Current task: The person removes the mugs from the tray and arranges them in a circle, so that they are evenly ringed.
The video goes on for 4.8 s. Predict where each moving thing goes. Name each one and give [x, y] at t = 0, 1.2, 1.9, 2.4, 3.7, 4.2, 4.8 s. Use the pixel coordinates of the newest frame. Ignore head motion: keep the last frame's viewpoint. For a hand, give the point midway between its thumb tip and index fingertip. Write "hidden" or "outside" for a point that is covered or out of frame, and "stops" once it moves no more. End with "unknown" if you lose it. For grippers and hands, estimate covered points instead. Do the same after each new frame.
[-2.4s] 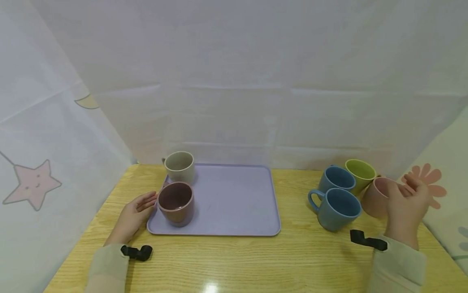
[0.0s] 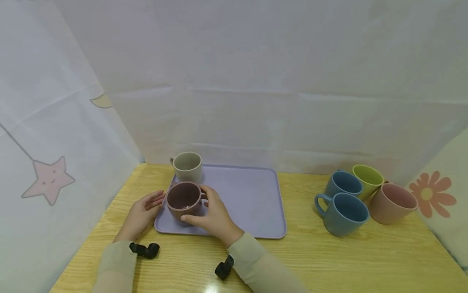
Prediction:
dark mauve mug: [184, 203] [188, 203] [208, 206] [232, 206] [323, 182] [376, 178] [424, 191]
right hand: [183, 200] [182, 200] [202, 203] [227, 203] [325, 180] [377, 179] [429, 188]

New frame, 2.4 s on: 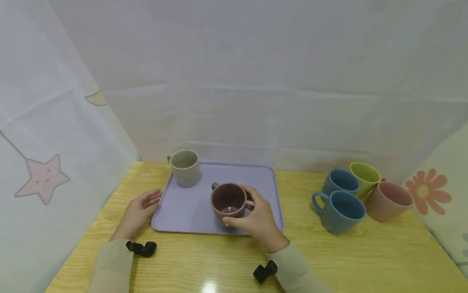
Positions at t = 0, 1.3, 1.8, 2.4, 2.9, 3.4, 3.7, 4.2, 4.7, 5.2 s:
dark mauve mug: [229, 204] [321, 180] [373, 176] [420, 189] [431, 204] [431, 215] [430, 220] [427, 225] [424, 227] [418, 227]
right hand: [224, 202] [322, 178] [374, 177] [425, 186] [435, 199] [441, 209] [438, 214] [432, 219] [430, 222] [427, 223]

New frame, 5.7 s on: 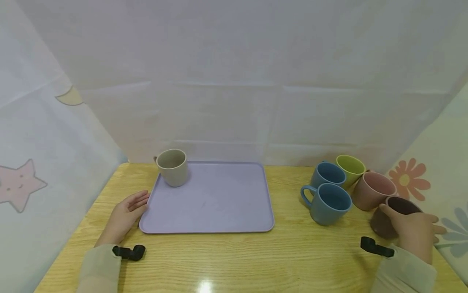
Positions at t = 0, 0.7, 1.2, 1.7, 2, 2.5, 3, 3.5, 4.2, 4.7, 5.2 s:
beige mug: [172, 167] [172, 167] [172, 167] [172, 167] [172, 167] [172, 167] [172, 167] [173, 167] [175, 168] [182, 177] [193, 183]
right hand: [405, 212] [376, 181] [317, 175] [260, 192] [235, 183] [196, 169] [176, 164] [168, 162] [170, 165] [177, 173] [188, 179]

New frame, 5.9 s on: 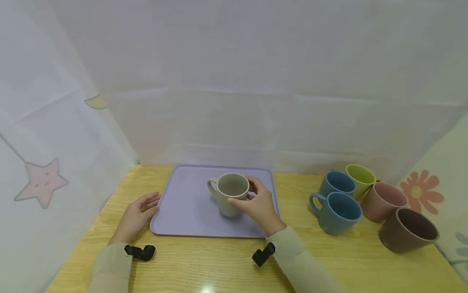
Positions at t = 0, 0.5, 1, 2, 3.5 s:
beige mug: [232, 194] [262, 206] [295, 219] [358, 248] hidden
right hand: [229, 188] [261, 200] [294, 215] [362, 246] unknown

